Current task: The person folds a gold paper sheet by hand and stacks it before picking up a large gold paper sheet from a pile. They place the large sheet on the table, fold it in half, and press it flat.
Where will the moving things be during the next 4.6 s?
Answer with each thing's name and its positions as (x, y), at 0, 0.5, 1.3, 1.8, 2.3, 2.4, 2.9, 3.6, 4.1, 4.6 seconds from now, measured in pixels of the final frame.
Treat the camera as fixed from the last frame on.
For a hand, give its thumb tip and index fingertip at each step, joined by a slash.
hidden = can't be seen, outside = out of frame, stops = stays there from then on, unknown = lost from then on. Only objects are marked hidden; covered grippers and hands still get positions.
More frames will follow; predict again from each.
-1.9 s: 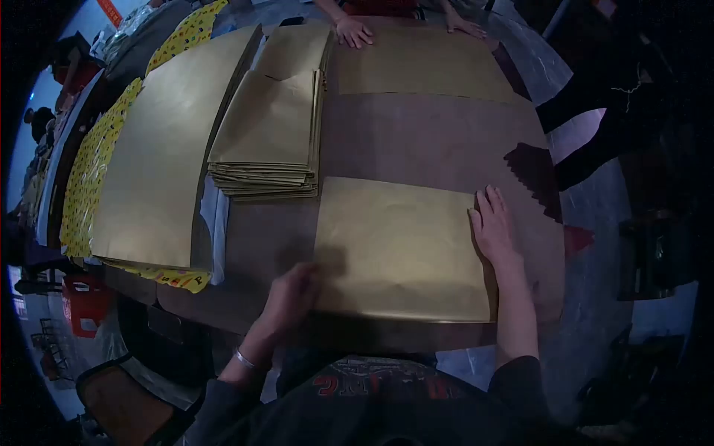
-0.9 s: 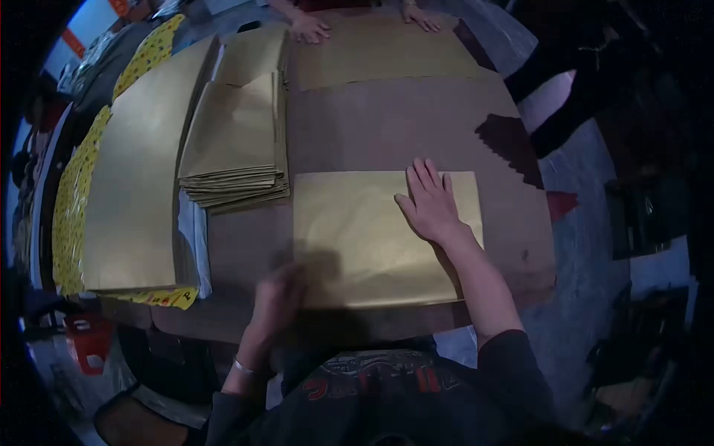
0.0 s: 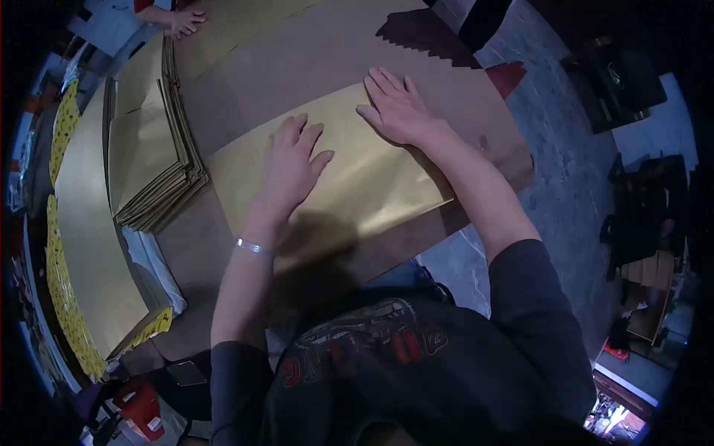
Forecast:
folded gold paper sheet: (328, 178) (330, 180) (322, 180) (306, 184) (306, 187) (308, 187) (331, 177) (336, 180) (327, 176) (318, 171)
left hand: (323, 153)/(316, 129) (424, 197)/(433, 165) (292, 161)/(268, 130) (274, 159)/(269, 131) unknown
right hand: (362, 108)/(371, 77) (361, 112)/(370, 80) (362, 110)/(369, 76) (296, 281)/(262, 259) (300, 313)/(259, 286) (311, 318)/(270, 292) (315, 235)/(298, 193) (347, 169)/(361, 123) (378, 114)/(382, 81) (378, 113)/(381, 79)

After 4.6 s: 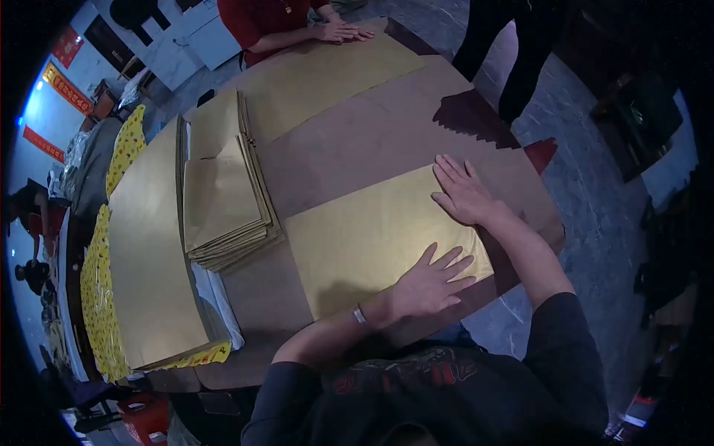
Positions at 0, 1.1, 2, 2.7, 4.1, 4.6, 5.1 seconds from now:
folded gold paper sheet: (385, 243) (391, 247) (386, 254) (381, 257) (388, 250) (380, 257) (363, 259)
left hand: (456, 301)/(472, 276) (363, 343)/(362, 306) (348, 353)/(345, 319) (411, 289)/(401, 260) (357, 320)/(342, 290) (352, 341)/(353, 325) (301, 319)/(276, 306)
right hand: (436, 195)/(438, 164) (378, 296)/(385, 258) (466, 254)/(482, 222) (403, 272)/(411, 236) (435, 159)/(436, 139) (396, 229)/(397, 210) (371, 211)/(375, 182)

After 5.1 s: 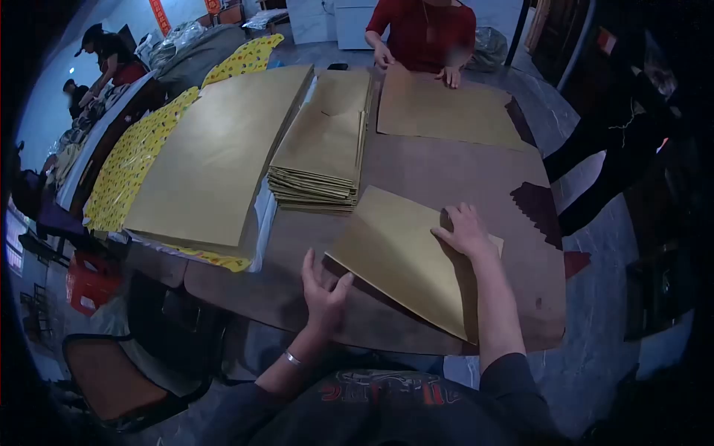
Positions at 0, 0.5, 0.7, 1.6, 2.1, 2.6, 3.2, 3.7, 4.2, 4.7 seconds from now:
folded gold paper sheet: (415, 259) (425, 261) (469, 233) (430, 312) (432, 313) (441, 280) (444, 269) stops
left hand: (342, 274)/(325, 253) (396, 253)/(407, 246) (422, 232)/(442, 218) (360, 338)/(385, 325) (360, 308)/(375, 301) (369, 300)/(374, 297) (384, 281)/(382, 257) (384, 275)/(386, 257) (384, 280)/(389, 260) (384, 280)/(384, 265)
right hand: (437, 230)/(450, 211) (471, 252)/(486, 225) (507, 247)/(522, 219) (476, 335)/(469, 320) (473, 338)/(471, 329) (481, 323)/(479, 313) (489, 298)/(492, 292) stops

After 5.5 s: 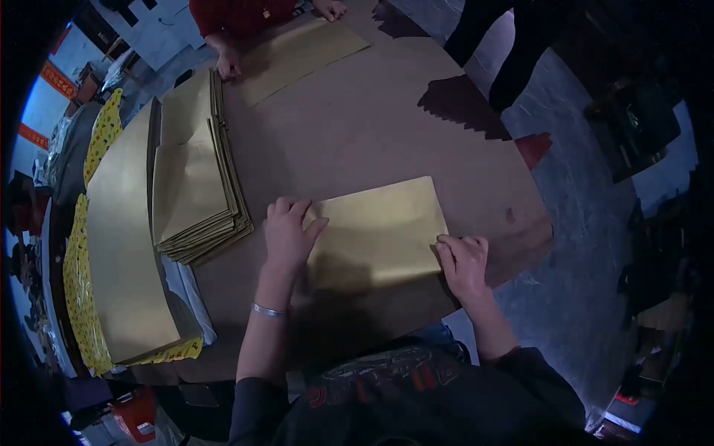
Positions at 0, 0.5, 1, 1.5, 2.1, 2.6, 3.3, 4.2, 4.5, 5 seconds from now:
folded gold paper sheet: (374, 236) (372, 238) (368, 239) (365, 242) (362, 245) (359, 247) (361, 248) (369, 243) stops
left hand: (322, 221)/(309, 202) (320, 224)/(300, 205) (310, 228)/(285, 211) (304, 238)/(294, 237) (295, 236)/(288, 228) (313, 293)/(293, 260) (308, 292)/(297, 271) (354, 244)/(336, 212) stops
right hand: (440, 246)/(442, 241) (435, 239)/(441, 228) (371, 228)/(366, 197) (370, 227)/(364, 195) (371, 228)/(363, 196) (369, 226)/(363, 197) (371, 226)/(363, 196) (360, 237)/(356, 201) (359, 240)/(366, 202) (374, 236)/(385, 199)

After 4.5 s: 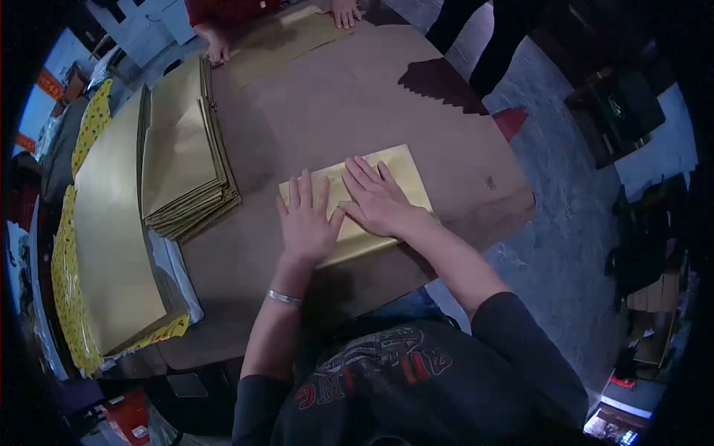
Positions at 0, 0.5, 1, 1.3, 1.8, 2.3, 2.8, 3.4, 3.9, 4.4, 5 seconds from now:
right hand: (344, 204)/(349, 169) (358, 200)/(368, 167) (387, 217)/(397, 182) (402, 210)/(414, 176) (357, 205)/(351, 176) (344, 213)/(346, 180) (377, 214)/(384, 181) (392, 209)/(396, 180) (365, 218)/(364, 187) (388, 180)/(391, 151) (387, 181)/(390, 151)

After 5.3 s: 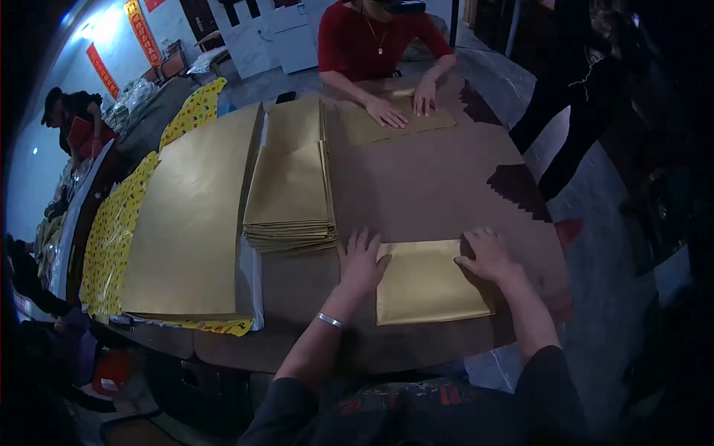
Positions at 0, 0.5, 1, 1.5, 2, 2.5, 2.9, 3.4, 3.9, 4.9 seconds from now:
folded gold paper sheet: (433, 282) (430, 281) (409, 238) (278, 177) (285, 190) (283, 187) (288, 167) (292, 183) (285, 187) (250, 214)
large gold paper sheet: (190, 206) (190, 206) (190, 206) (190, 206) (190, 206) (190, 206) (190, 206) (190, 206) (190, 206) (170, 242)
left hand: (387, 257)/(374, 235) (386, 257)/(375, 237) (378, 256)/(375, 242) (275, 221)/(283, 201) (283, 240)/(269, 205) (273, 224)/(259, 206) (273, 172)/(261, 161) (265, 187)/(262, 183) (270, 240)/(255, 202) (206, 297)/(201, 294)
right hand: (461, 259)/(469, 233) (457, 253)/(459, 238) (458, 209)/(458, 199) (326, 158)/(315, 149) (330, 191)/(326, 180) (320, 191)/(326, 177) (312, 177)/(322, 160) (315, 159)/(320, 143) (305, 154)/(308, 140) (229, 280)/(215, 272)

